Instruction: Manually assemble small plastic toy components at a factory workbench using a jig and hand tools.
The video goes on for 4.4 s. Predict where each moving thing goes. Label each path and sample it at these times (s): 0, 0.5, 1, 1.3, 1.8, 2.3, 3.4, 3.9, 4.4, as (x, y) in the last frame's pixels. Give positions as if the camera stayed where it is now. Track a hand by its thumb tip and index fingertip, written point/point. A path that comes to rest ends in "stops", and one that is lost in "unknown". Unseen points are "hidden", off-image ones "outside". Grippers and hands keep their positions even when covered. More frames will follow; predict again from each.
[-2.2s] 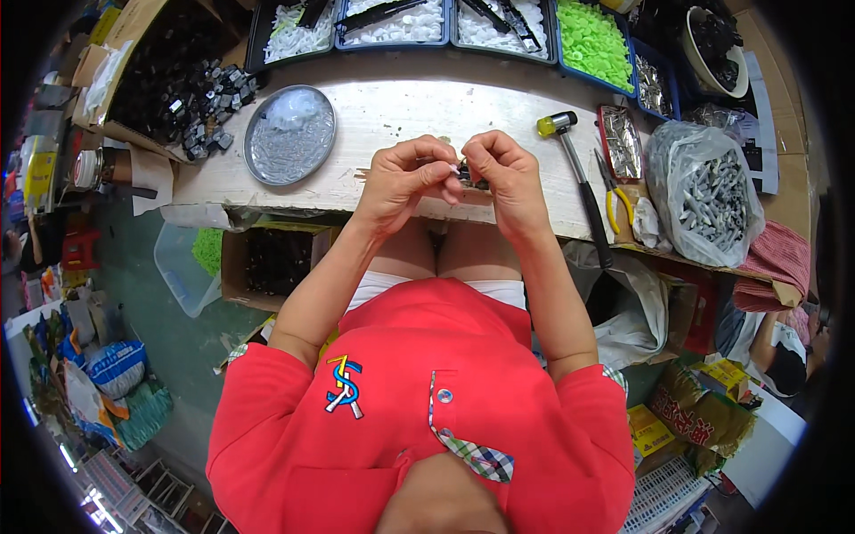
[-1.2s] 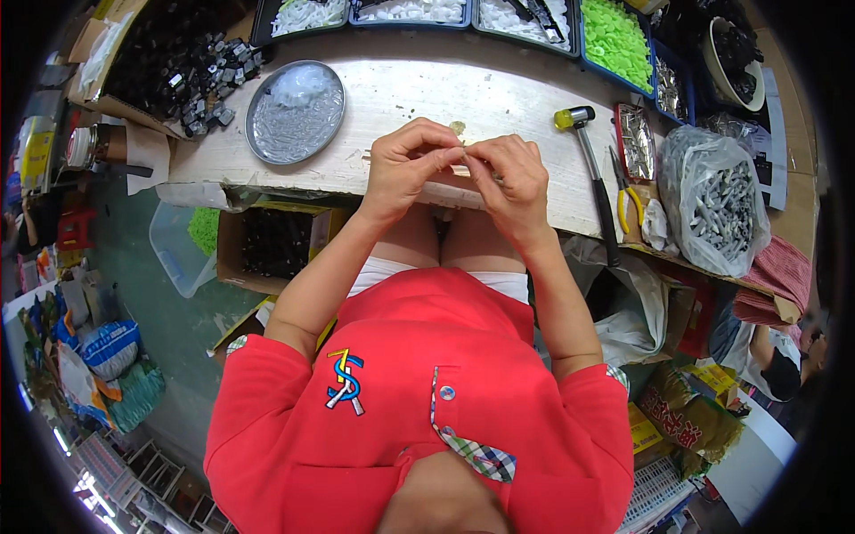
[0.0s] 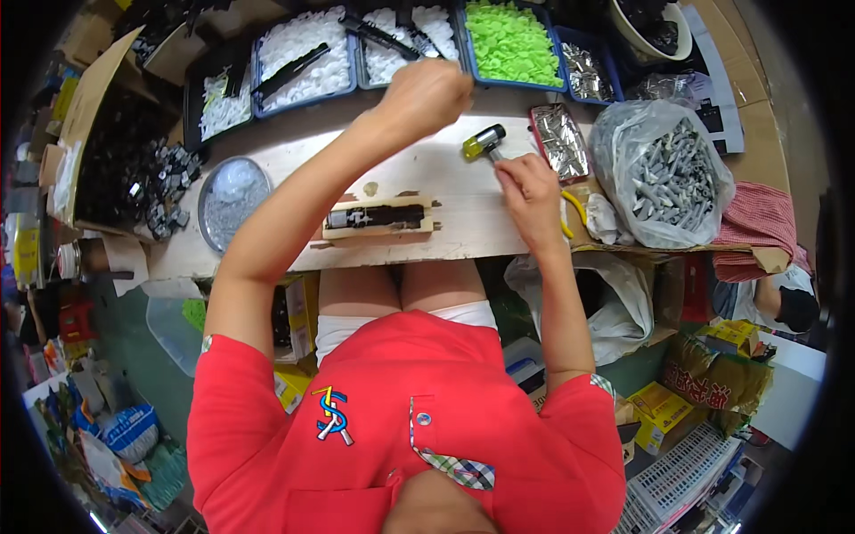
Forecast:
small green plastic piece: hidden hidden hidden (505, 51) (418, 158) (384, 200) (373, 202) (384, 204) (372, 208)
thin metal pin: hidden hidden hidden hidden (455, 160) (387, 196) (373, 196) (387, 204) (374, 208)
left hand: (462, 105)/(451, 99) (504, 71)/(505, 70) (498, 71)/(504, 72) (505, 50)/(508, 49) (405, 154)/(419, 145) (367, 197)/(381, 184) (366, 210)/(370, 198) (377, 212)/(380, 205) (367, 215)/(364, 208)
right hand: (501, 175)/(499, 169) (562, 146)/(558, 145) (567, 150)/(560, 144) (574, 152)/(565, 138) (468, 161)/(457, 159) (400, 196)/(389, 193) (388, 199)/(378, 193) (397, 211)/(393, 202) (383, 218)/(380, 210)

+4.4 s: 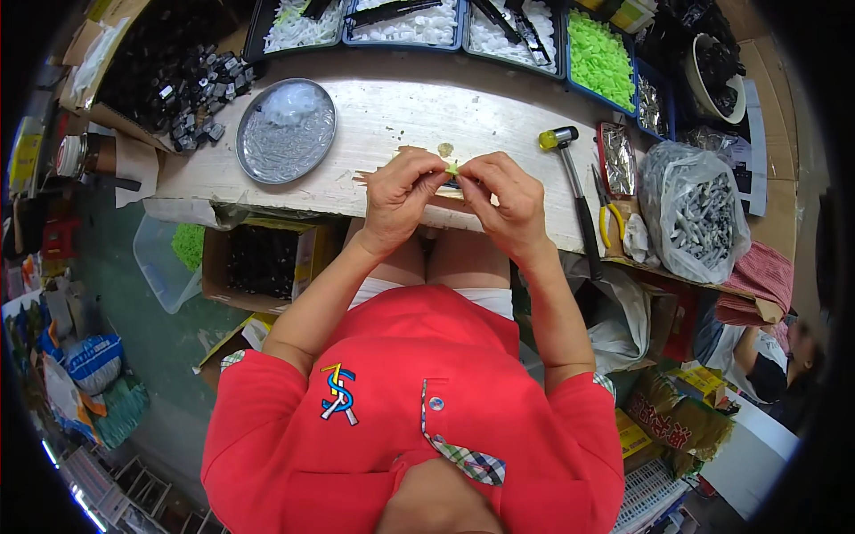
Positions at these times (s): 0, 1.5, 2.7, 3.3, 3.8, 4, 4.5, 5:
gray plastic cylinder part: hidden hidden hidden (699, 200) (595, 163) (570, 166) (498, 167) (458, 170)
small white plastic plunger: hidden hidden hidden outside (309, 101) (320, 103) (353, 108) (425, 158)
left hand: (444, 175)/(445, 167) (439, 183)/(441, 173) (289, 32)/(292, 21) outside (308, 105)/(308, 95) (321, 97)/(322, 96) (345, 111)/(344, 106) (417, 165)/(417, 155)
right hand: (463, 182)/(465, 173) (614, 193)/(616, 188) (721, 199)/(728, 192) (692, 189)/(696, 181) (598, 175)/(604, 166) (572, 176)/(581, 165) (505, 179)/(511, 164) (467, 182)/(471, 167)

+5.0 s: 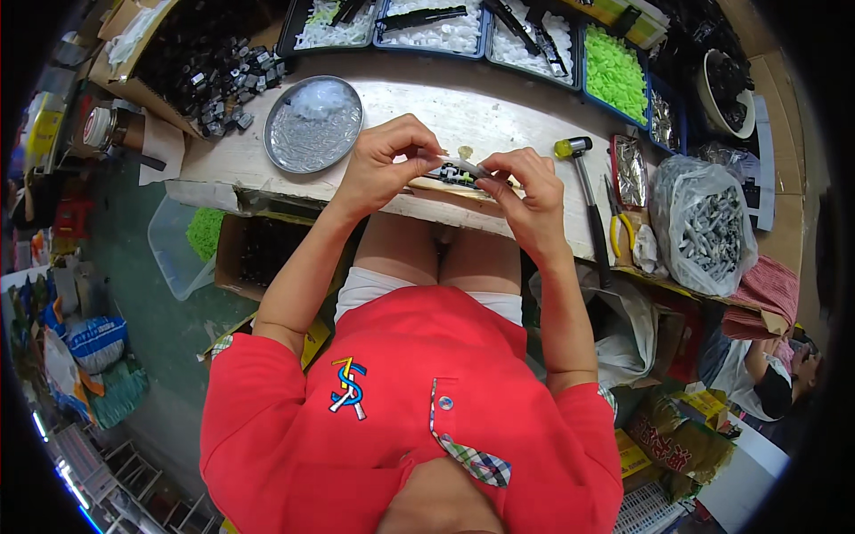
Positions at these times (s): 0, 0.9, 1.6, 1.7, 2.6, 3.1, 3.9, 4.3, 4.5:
black plastic toy cover half: (549, 45) (549, 45) (549, 45) (549, 45) (548, 55) (578, 36) (448, 169) (465, 176) (470, 179)
gray plastic cylinder part: (476, 170) (492, 182) (489, 180) (490, 180) (492, 186) (492, 186) hidden hidden hidden
small white plastic plunger: (445, 158) (467, 175) hidden hidden hidden hidden hidden hidden hidden
left hand: (437, 164)/(438, 154) (459, 184)/(463, 164) (460, 182)/(459, 181) (460, 182)/(458, 181) (459, 188)/(461, 185) (459, 186)/(462, 180) (424, 181)/(430, 143) (425, 181)/(441, 156) (432, 184)/(450, 165)
right hand: (484, 183)/(488, 168) (509, 191)/(508, 178) (514, 199)/(504, 190) (513, 199)/(504, 191) (571, 60)/(548, 46) (571, 39)/(576, 16) (440, 181)/(436, 159) (512, 184)/(522, 160) (566, 192)/(579, 175)

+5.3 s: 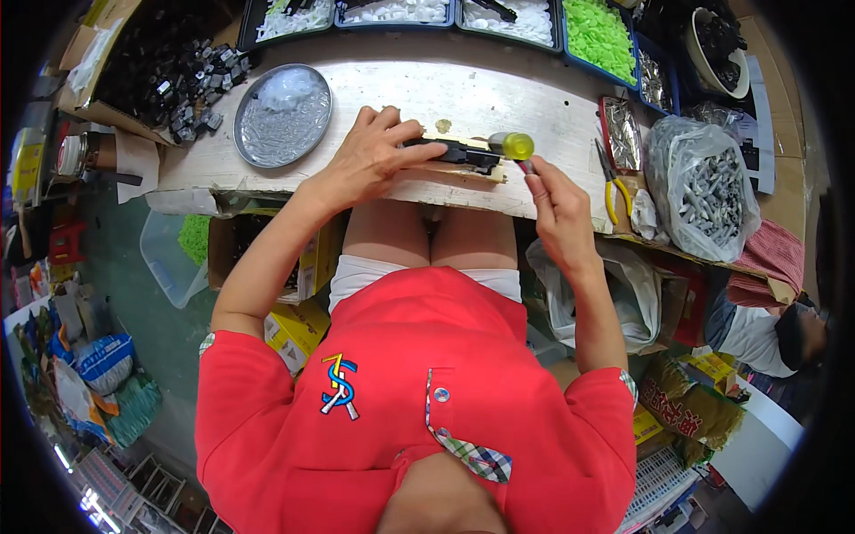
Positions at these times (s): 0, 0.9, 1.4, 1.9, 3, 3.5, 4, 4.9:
mallet with yellow and black head: (545, 194) (529, 196) (509, 170) (472, 141) (586, 193) stops
black plastic toy cover half: (452, 154) (456, 152) (444, 151) (425, 145) (487, 56) stops
black plastic toy body half: (492, 8) (492, 8) (492, 8) (492, 8) outside (500, 79) (446, 155) (437, 150)
small black and silver block: hidden hidden hidden hidden hidden (209, 114) (261, 119) (406, 147)
left hand: (399, 166)/(439, 146) (408, 151)/(453, 149) (411, 155)/(431, 111) (450, 203)/(459, 182) (267, 91)/(265, 83) (226, 121)/(220, 120) (214, 132)/(210, 123) (407, 139)/(400, 137)
right hand: (531, 177)/(532, 158) (505, 176)/(512, 173) (480, 147)/(484, 145) (434, 135)/(443, 133) outside (496, 84)/(489, 67) (419, 173)/(411, 141) (440, 142)/(432, 136)

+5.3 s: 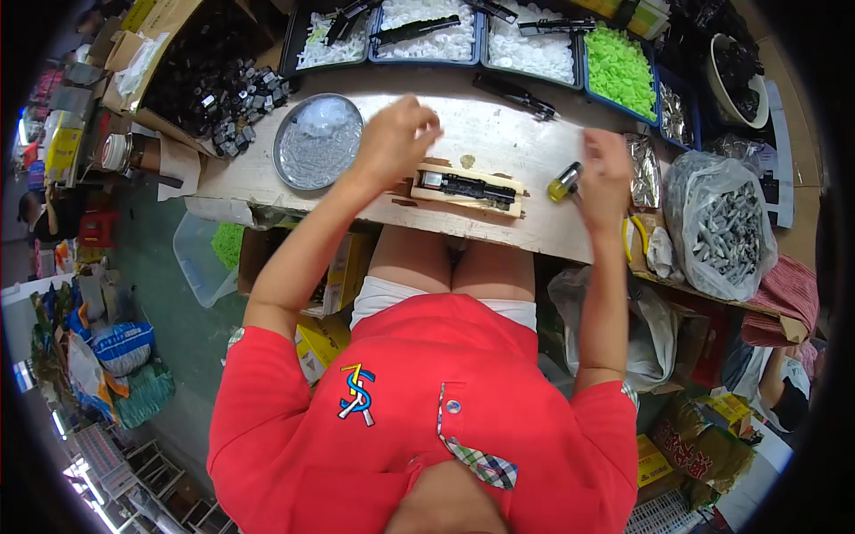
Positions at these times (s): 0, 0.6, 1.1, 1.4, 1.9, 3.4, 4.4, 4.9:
small white plastic piece: hidden hidden (465, 132) (467, 189) (457, 179) (444, 176) (447, 185) (447, 185)
left hand: (436, 131)/(431, 125) (450, 30)/(451, 27) (461, 133)/(471, 126) (466, 192)/(477, 174) (455, 186)/(464, 165) (447, 186)/(446, 172) (512, 51)/(515, 47) (531, 72)/(531, 72)
right hand: (588, 145)/(584, 135) (649, 162)/(646, 157) (606, 157)/(607, 151) (499, 186)/(488, 177) (478, 180)/(475, 170) (463, 178)/(459, 173) (650, 169)/(649, 168) (631, 161)/(630, 156)

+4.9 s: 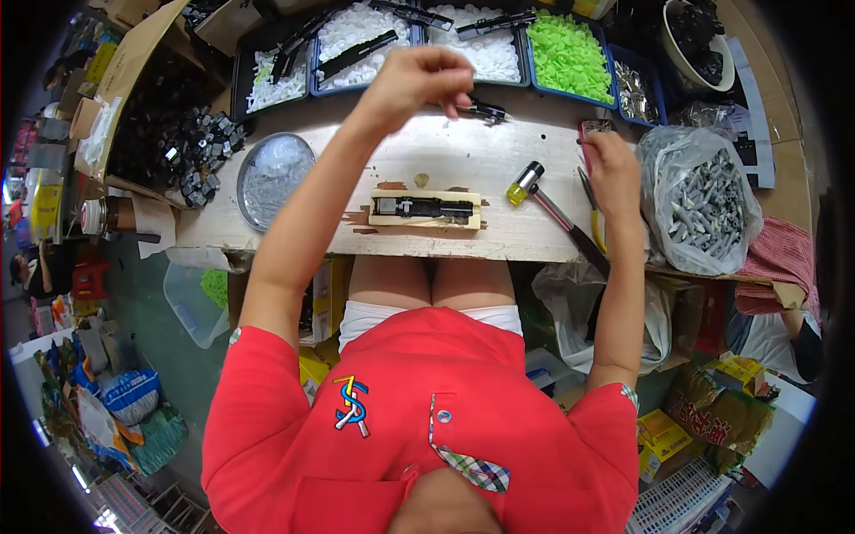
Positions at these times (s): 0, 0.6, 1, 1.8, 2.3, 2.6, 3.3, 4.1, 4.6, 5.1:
small white plastic piece: (470, 83) (414, 233) (400, 234) (397, 207) (408, 206) (426, 206) (426, 206) (426, 206) hidden hidden
left hand: (467, 79)/(469, 78) (425, 215)/(425, 209) (417, 218)/(418, 213) (411, 203)/(415, 190) (414, 213)/(416, 198) (410, 214)/(415, 196) (413, 219)/(416, 193) (523, 90)/(523, 87) (539, 57)/(543, 57) (524, 51)/(528, 52)
right hand: (590, 148)/(589, 143) (455, 211)/(447, 202) (438, 220)/(439, 202) (434, 206)/(433, 199) (466, 196)/(462, 189) (474, 214)/(470, 209) (426, 213)/(426, 209) (608, 147)/(608, 142) (614, 154)/(610, 149) (616, 157)/(611, 147)

